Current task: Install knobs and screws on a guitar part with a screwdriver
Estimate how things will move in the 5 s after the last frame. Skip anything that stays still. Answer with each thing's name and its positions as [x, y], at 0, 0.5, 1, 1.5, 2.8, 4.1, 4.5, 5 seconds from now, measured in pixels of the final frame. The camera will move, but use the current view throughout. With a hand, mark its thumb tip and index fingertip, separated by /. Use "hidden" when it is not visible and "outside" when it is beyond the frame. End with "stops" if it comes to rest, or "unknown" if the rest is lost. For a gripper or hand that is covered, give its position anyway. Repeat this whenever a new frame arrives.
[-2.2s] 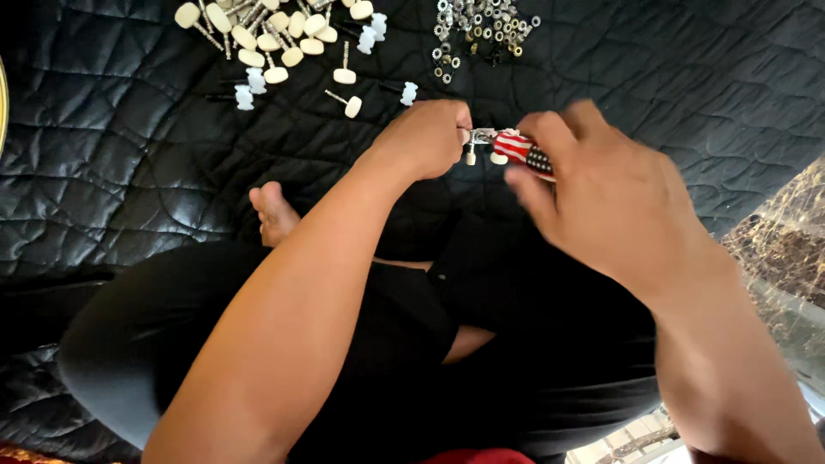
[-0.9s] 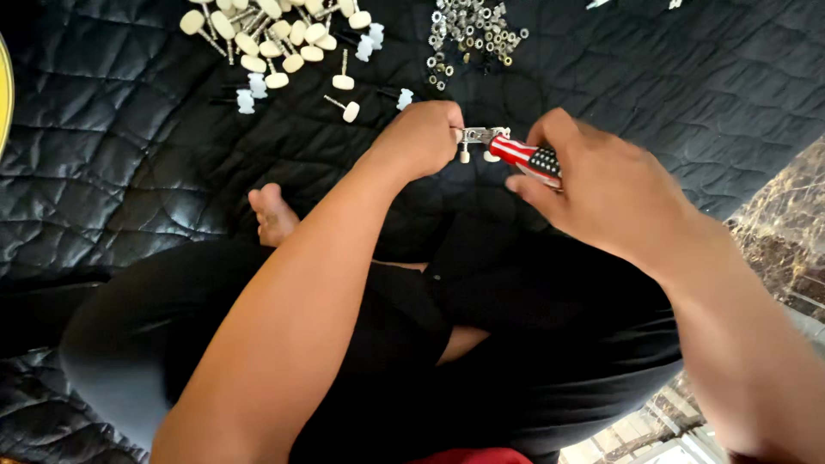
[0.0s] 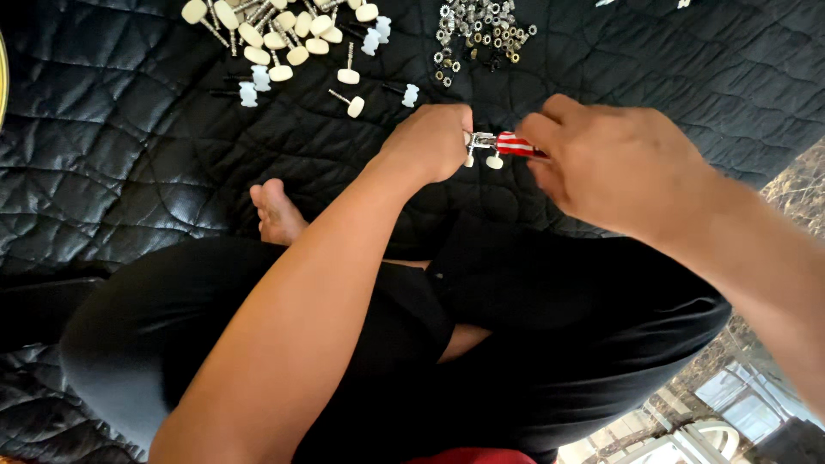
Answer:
stars-and-stripes screwdriver: [516, 144] [526, 158] [516, 179] [506, 181] [547, 196] [568, 218] [606, 233] [598, 212]
left hand: [443, 148]/[465, 148] [449, 149]/[466, 146] [455, 152]/[462, 146] [459, 141]/[473, 138] [459, 145]/[475, 139] [462, 140]/[467, 136] [459, 150]/[465, 142] [465, 144]/[470, 136]
right hand: [535, 165]/[545, 144] [525, 170]/[548, 160] [526, 167]/[524, 172] [517, 162]/[529, 171] [511, 167]/[525, 155] [532, 188]/[534, 160] [512, 171]/[530, 161] [513, 164]/[529, 150]

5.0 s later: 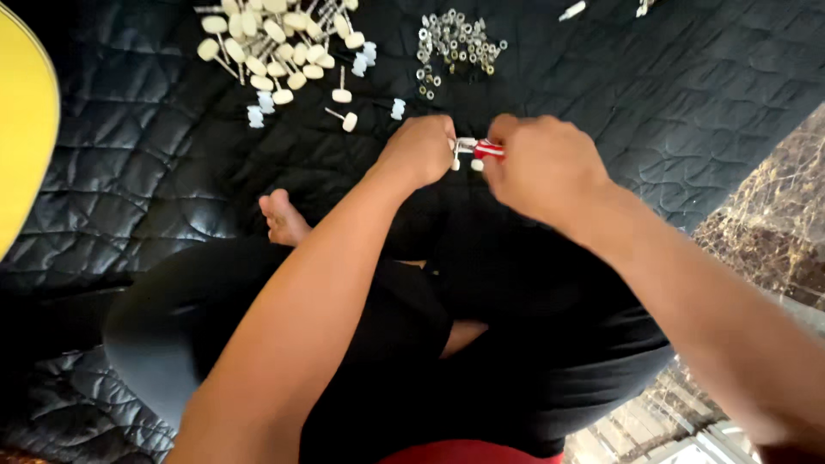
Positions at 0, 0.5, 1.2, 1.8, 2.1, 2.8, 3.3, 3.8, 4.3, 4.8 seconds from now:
metal guitar tuner plate with cream knobs: [464, 146] [462, 142] [526, 63] [578, 48] [584, 86] outside outside outside [458, 122] [596, 382]
stars-and-stripes screwdriver: [489, 151] [543, 133] [646, 99] [637, 138] [638, 143] [505, 109] [499, 123] stops
small tuner string post: hidden hidden hidden hidden hidden hidden hidden outside [552, 160] [698, 290]
left hand: [449, 149]/[454, 142] [445, 147]/[453, 141] [498, 81]/[501, 84] [543, 60]/[543, 72] [557, 89]/[557, 99] outside outside outside [440, 95]/[481, 88] [616, 414]/[602, 337]
right hand: [490, 162]/[504, 149] [494, 167]/[495, 159] [603, 105]/[613, 111] [580, 118]/[600, 102] [583, 122]/[613, 138] [505, 131]/[518, 118] [488, 67]/[491, 40] outside [562, 170]/[557, 151] [685, 313]/[704, 252]

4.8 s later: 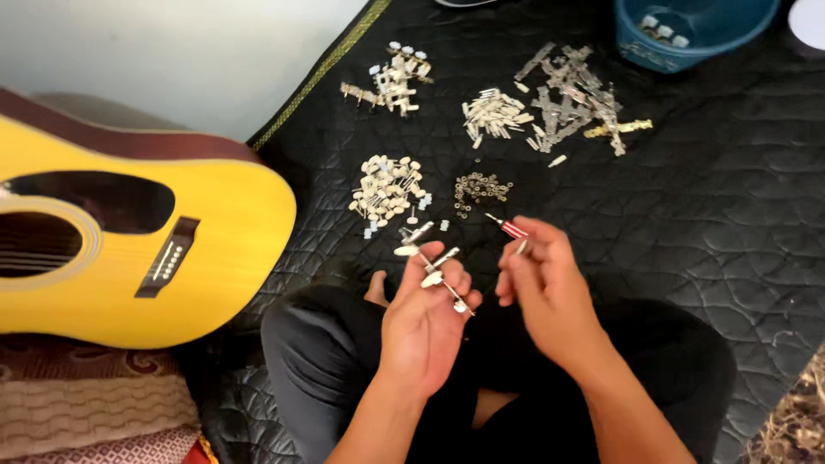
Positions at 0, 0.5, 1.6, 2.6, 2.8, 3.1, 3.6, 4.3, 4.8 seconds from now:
metal guitar tuner plate with cream knobs: [436, 271] [464, 309] [466, 317] [356, 152] [332, 139] [328, 134] [326, 136] [359, 148] [367, 148]
small tuner string post: [522, 246] [512, 328] [503, 345] hidden hidden hidden hidden hidden hidden
left hand: [449, 290]/[440, 251] [478, 325]/[453, 286] [483, 334]/[472, 309] [369, 155]/[355, 155] [342, 139]/[333, 140] [338, 134]/[331, 136] [336, 135]/[326, 136] [374, 152]/[361, 149] [381, 154]/[369, 151]
right hand: [516, 259]/[517, 224] [523, 341]/[514, 323] [510, 333]/[515, 323] [479, 180]/[483, 161] [439, 194]/[438, 183] [433, 238]/[429, 232] [491, 195]/[491, 189] [542, 173]/[546, 150] [538, 163]/[538, 146]

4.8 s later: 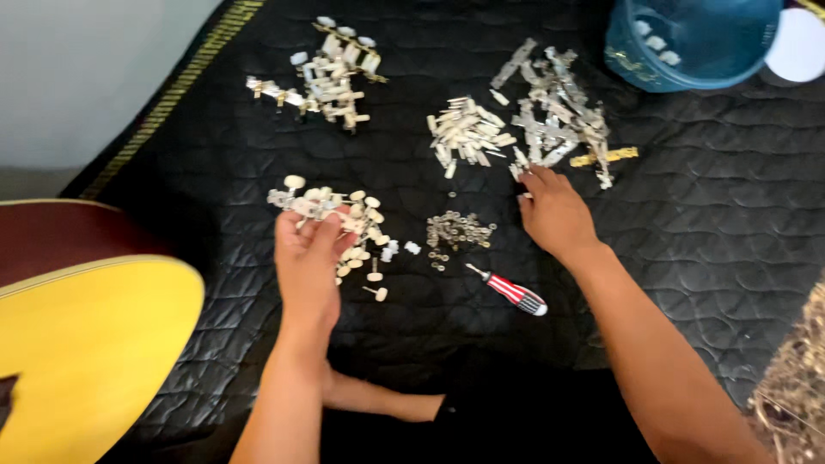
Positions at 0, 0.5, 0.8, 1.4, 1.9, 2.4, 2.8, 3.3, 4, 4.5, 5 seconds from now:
metal guitar tuner plate with cream knobs: [312, 208] [301, 209] [297, 208] [302, 207] [326, 231] [363, 243] [396, 255] [378, 221] [393, 246] [434, 286] [432, 281]
small tuner string post: hidden hidden hidden hidden hidden [392, 269] [413, 293] hidden hidden hidden hidden
left hand: [335, 216]/[314, 209] [320, 216]/[302, 210] [315, 215]/[298, 207] [320, 216]/[303, 208] [329, 244]/[331, 217] [363, 258]/[382, 214] [386, 269]/[414, 224] [372, 239]/[379, 200] [403, 259]/[388, 237] [439, 300]/[430, 282] [437, 295]/[428, 280]
right hand: [522, 200]/[522, 178] [508, 208]/[505, 179] [503, 221]/[496, 197] [525, 215]/[513, 199] [512, 217]/[511, 205] [422, 243]/[418, 227] [413, 266]/[404, 254] [463, 242]/[467, 223] [453, 255]/[459, 254] [461, 309]/[455, 297] [455, 301]/[453, 294]

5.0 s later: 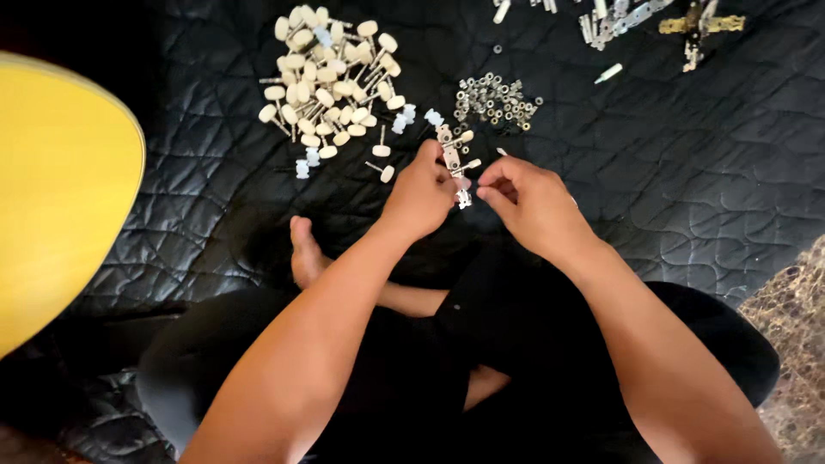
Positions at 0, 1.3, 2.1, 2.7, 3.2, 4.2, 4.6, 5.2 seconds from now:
cream tuning knob with metal shaft: hidden hidden hidden [385, 65] [484, 190] [467, 203] [475, 195] [472, 194]
left hand: [458, 183]/[447, 164] [456, 187]/[444, 164] [455, 182]/[450, 179] [444, 181]/[444, 182] [448, 185]/[450, 185] stops
right hand: [483, 193]/[481, 184] [513, 172]/[512, 163] [465, 159]/[459, 151] [400, 98]/[400, 91] [488, 200]/[480, 189] [477, 206]/[475, 209] [475, 204]/[470, 199] [475, 201]/[470, 192]

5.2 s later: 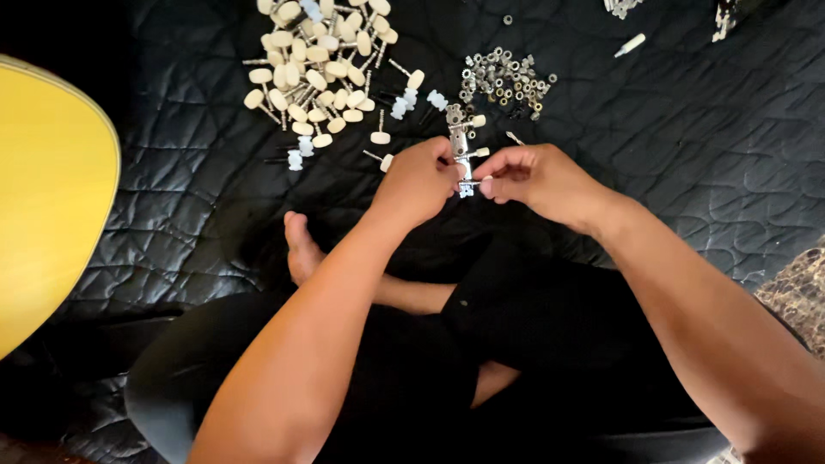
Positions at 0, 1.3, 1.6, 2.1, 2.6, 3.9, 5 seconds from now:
right hand: [484, 190]/[478, 179] [474, 195]/[477, 192] [483, 176]/[486, 186] [472, 187]/[480, 188] [470, 188]/[479, 188] [502, 190]/[502, 172] [487, 177]/[485, 181]

